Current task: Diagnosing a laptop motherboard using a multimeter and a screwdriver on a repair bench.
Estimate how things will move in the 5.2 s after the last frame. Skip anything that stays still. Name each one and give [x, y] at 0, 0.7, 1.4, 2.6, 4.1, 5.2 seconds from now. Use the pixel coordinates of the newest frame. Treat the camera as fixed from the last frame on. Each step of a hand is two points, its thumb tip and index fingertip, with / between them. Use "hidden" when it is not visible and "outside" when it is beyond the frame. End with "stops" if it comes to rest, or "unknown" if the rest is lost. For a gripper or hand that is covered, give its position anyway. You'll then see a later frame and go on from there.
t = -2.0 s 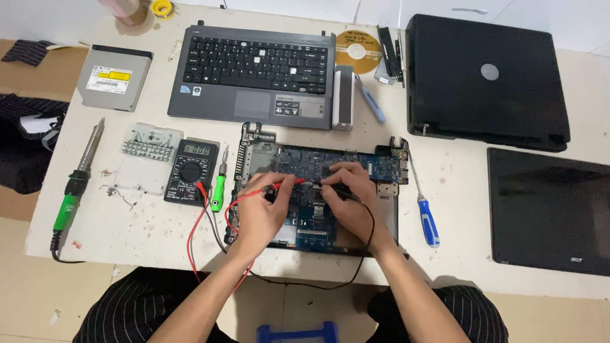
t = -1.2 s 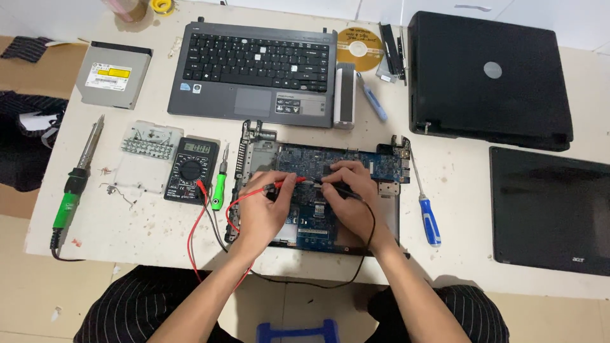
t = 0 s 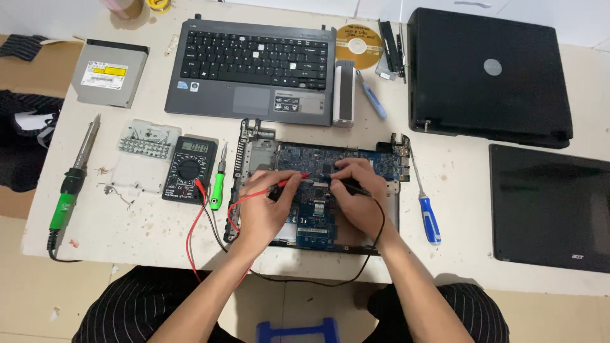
red multimeter probe: [290, 180] [293, 181] [292, 183] [292, 180] [296, 175] [347, 160]
black multimeter probe: [352, 188] [352, 187] [352, 188] [406, 172] stops
left hand: [299, 177]/[299, 173] [302, 179]/[300, 177] [301, 179]/[299, 176] [302, 176]/[302, 174] [305, 174]/[306, 172] [355, 162]/[361, 155]
right hand: [334, 176]/[333, 177] [335, 176]/[332, 177] [337, 176]/[334, 178] [387, 169]/[380, 170] [386, 164]/[383, 161] [397, 162]/[389, 161]

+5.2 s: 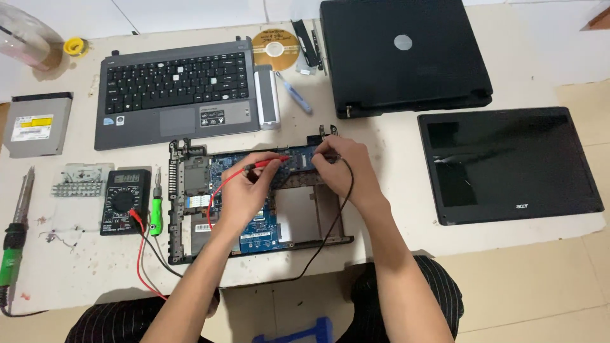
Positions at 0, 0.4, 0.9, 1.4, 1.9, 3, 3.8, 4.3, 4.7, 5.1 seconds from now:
red multimeter probe: [270, 161] [272, 164] [268, 166] [251, 162] [236, 206] [241, 211] [239, 214] [234, 216] [226, 218] [228, 219]
black multimeter probe: [330, 156] [323, 158] [317, 159] [317, 165] [296, 202] [290, 201] [289, 202] [288, 213] [281, 212] [279, 212]
left hand: [278, 161]/[282, 154] [285, 163]/[285, 155] [279, 162]/[281, 157] [258, 159]/[263, 155] [246, 201]/[245, 202] [247, 209]/[247, 208] [246, 212]/[245, 211] [244, 215]/[244, 210] [234, 216]/[234, 214] [237, 216]/[236, 217]
right hand: [318, 153]/[313, 153] [308, 157]/[303, 164] [302, 158]/[300, 162] [301, 164]/[300, 163] [281, 206]/[275, 208] [276, 201]/[272, 204] [273, 202]/[271, 202] [269, 211]/[266, 215] [266, 211]/[262, 213] [264, 211]/[261, 213]

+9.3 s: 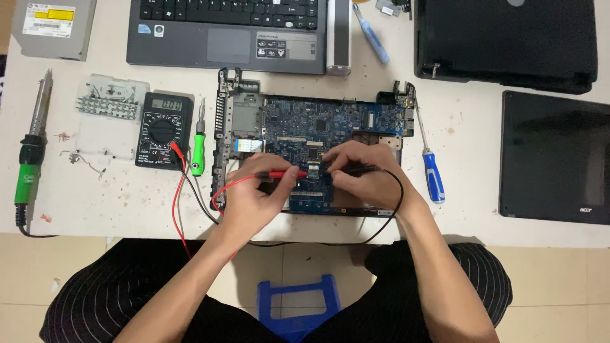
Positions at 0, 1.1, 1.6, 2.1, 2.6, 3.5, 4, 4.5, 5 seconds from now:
red multimeter probe: [284, 174] [292, 169] [288, 171] [286, 173] [289, 175] [288, 176] [288, 176] [272, 170] [282, 176]
black multimeter probe: [353, 170] [352, 167] [350, 169] [353, 168] [353, 170] [352, 169] [356, 166] [346, 156] [349, 164]
left hand: [297, 169]/[295, 173] [301, 167]/[303, 166] [302, 168]/[302, 168] [299, 169]/[294, 173] [302, 170]/[300, 171] [301, 172]/[300, 173] [300, 171]/[298, 174] [282, 161]/[281, 164] [296, 172]/[293, 168]

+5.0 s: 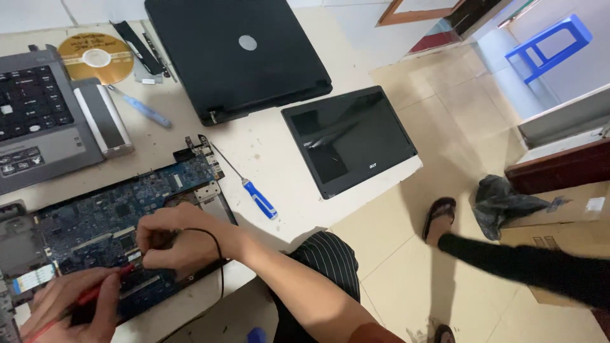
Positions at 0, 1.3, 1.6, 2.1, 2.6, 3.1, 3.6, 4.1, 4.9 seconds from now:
black multimeter probe: [162, 238] [159, 249] [158, 248] [158, 247] [159, 247] [173, 237] [167, 243] [168, 245] [176, 243]
left hand: [116, 273]/[113, 270] [106, 282]/[110, 279] [107, 281]/[110, 279] [107, 278]/[112, 280] [115, 277]/[111, 273] [104, 285]/[109, 289] [113, 279]/[115, 273] [114, 277]/[116, 273] [114, 281]/[112, 280]
right hand: [146, 257]/[146, 254] [149, 267]/[145, 267] [144, 267]/[143, 267] [145, 266]/[145, 264] [143, 265]/[147, 266] [151, 251]/[148, 255] [147, 253]/[139, 259] [148, 257]/[146, 263] [156, 257]/[152, 258]

